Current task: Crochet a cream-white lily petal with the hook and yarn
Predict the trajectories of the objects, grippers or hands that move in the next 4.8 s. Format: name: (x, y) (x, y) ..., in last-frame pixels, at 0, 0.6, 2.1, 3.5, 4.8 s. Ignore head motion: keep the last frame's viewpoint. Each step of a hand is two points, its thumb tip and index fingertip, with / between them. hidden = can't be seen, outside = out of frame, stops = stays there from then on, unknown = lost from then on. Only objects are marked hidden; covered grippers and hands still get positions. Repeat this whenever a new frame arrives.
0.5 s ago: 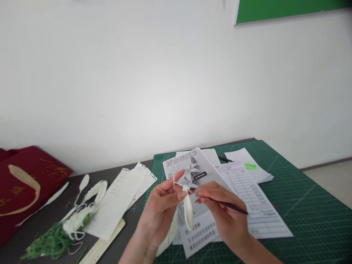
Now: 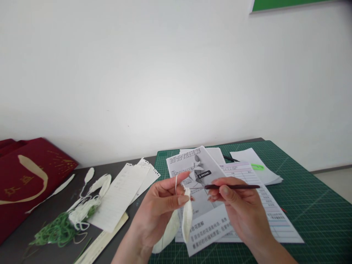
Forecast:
dark-handled crochet hook: (227, 187) (234, 192) (234, 194) (238, 206) (216, 182)
cream-white crocheted petal: (187, 215) (181, 230) (190, 239) (174, 258) (180, 220)
left hand: (188, 198)/(188, 175) (186, 211)/(194, 184) (200, 216)/(203, 189) (196, 252)/(212, 218) (199, 195)/(198, 178)
right hand: (222, 188)/(218, 182) (228, 195)/(223, 192) (230, 197)/(224, 197) (235, 216)/(227, 217) (213, 178)/(207, 179)

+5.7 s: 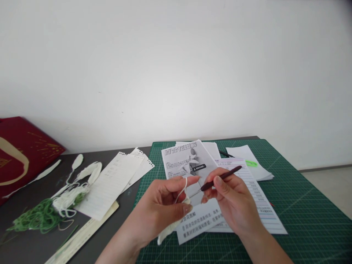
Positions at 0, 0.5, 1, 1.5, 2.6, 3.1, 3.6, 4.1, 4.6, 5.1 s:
dark-handled crochet hook: (218, 180) (228, 182) (228, 183) (215, 179) (214, 178) (230, 180) (236, 187) (240, 222) (197, 202) (222, 206)
cream-white crocheted petal: (172, 226) (172, 229) (173, 228) (182, 208) (190, 198) (190, 200) (188, 199) (185, 191) (182, 187) (184, 183)
left hand: (196, 210)/(199, 180) (197, 207)/(201, 182) (196, 208)/(201, 181) (197, 191)/(195, 170) (198, 197)/(196, 172) (199, 201)/(198, 176) (198, 198)/(198, 174) (191, 192)/(195, 174) (187, 183)/(185, 165) (189, 185)/(187, 174)
right hand: (215, 176)/(209, 181) (223, 181)/(216, 183) (223, 182)/(217, 182) (210, 175)/(204, 176) (212, 173)/(206, 178) (225, 178)/(218, 182) (225, 189)/(218, 188) (212, 210)/(203, 204) (201, 218)/(190, 211) (207, 201)/(199, 195)

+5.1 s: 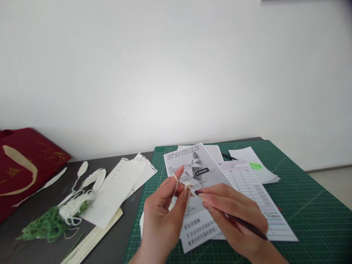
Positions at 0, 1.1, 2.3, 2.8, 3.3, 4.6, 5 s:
dark-handled crochet hook: (225, 212) (240, 204) (233, 183) (219, 180) (213, 184) (222, 175) (221, 176)
cream-white crocheted petal: (186, 188) (186, 188) (184, 231) (190, 213) (193, 232) (191, 193) (194, 199)
left hand: (192, 190)/(190, 179) (192, 191)/(192, 176) (204, 224)/(209, 207) (198, 221)/(206, 197) (187, 206)/(194, 210) (199, 203)/(202, 172) (200, 198)/(197, 173)
right hand: (210, 207)/(201, 201) (219, 202)/(214, 197) (228, 182)/(224, 190) (214, 174)/(210, 182) (208, 175)/(209, 186) (219, 168)/(215, 175) (218, 170)/(215, 176)

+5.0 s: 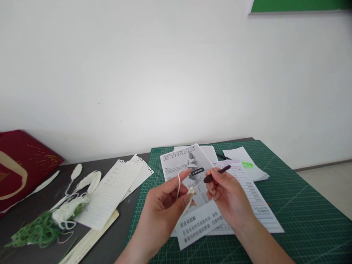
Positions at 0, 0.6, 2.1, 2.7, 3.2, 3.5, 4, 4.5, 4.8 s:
dark-handled crochet hook: (215, 175) (215, 178) (218, 216) (233, 185) (244, 197) (243, 194) (228, 176) (237, 179) (239, 169)
cream-white crocheted petal: (189, 197) (181, 192) (181, 205) (191, 182) (202, 176) (205, 165) (193, 169) (200, 178) (202, 188)
ball of cream-white yarn: (161, 231) (161, 231) (161, 231) (161, 231) hidden outside (137, 237) stops
left hand: (195, 196)/(192, 172) (188, 190)/(188, 170) (188, 187)/(180, 167) (182, 191)/(186, 183) (166, 154)/(175, 151) (175, 142)/(178, 129) (178, 161)/(186, 173) (196, 174)/(191, 149) (211, 174)/(197, 145)
right hand: (211, 170)/(209, 175) (209, 174)/(205, 175) (206, 207)/(198, 198) (221, 181)/(217, 177) (226, 189)/(222, 182) (223, 182)/(220, 175) (216, 174)/(208, 172) (223, 176)/(216, 172) (232, 165)/(225, 164)

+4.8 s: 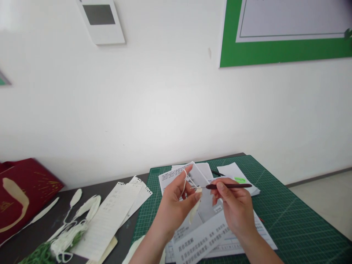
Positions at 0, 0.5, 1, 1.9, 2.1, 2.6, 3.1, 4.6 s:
dark-handled crochet hook: (224, 186) (231, 192) (210, 191) (209, 204) (210, 200) (214, 197) (216, 194) (220, 201)
cream-white crocheted petal: (195, 205) (202, 192) (189, 194) (176, 212) (180, 215) (177, 217) (174, 219) (179, 230)
left hand: (201, 192)/(190, 165) (208, 187)/(195, 161) (192, 189)/(177, 170) (189, 200)/(175, 176) (190, 200)/(173, 177) (190, 203)/(175, 175) (188, 206)/(176, 175) (189, 233)/(191, 183)
right hand: (219, 183)/(213, 182) (223, 191)/(218, 188) (203, 189)/(201, 186) (198, 205)/(194, 200) (200, 201)/(197, 196) (207, 197)/(204, 194) (210, 196)/(208, 193) (217, 204)/(213, 208)

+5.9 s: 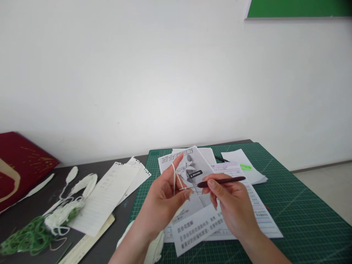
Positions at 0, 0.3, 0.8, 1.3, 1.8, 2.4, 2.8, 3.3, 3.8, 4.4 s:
dark-handled crochet hook: (216, 182) (214, 187) (197, 174) (191, 177) (198, 182) (200, 174) (212, 185) (215, 185) (217, 181) (217, 183)
cream-white crocheted petal: (186, 195) (183, 197) (179, 200) (182, 204) (187, 206) (192, 207) (192, 202) (191, 194) (188, 194) (193, 194)
left hand: (194, 188)/(182, 154) (196, 192)/(189, 160) (191, 181)/(175, 153) (198, 184)/(179, 154) (201, 188)/(180, 156) (205, 190)/(184, 156) (206, 197)/(187, 157) (199, 192)/(179, 155) (200, 195)/(187, 157) (203, 195)/(185, 158)
right hand: (208, 181)/(204, 179) (204, 185)/(199, 185) (193, 185)/(191, 181) (198, 183)/(197, 177) (210, 173)/(215, 167) (197, 186)/(191, 181) (211, 178)/(208, 187) (216, 187)/(204, 186) (200, 184)/(198, 184) (194, 192)/(198, 188)

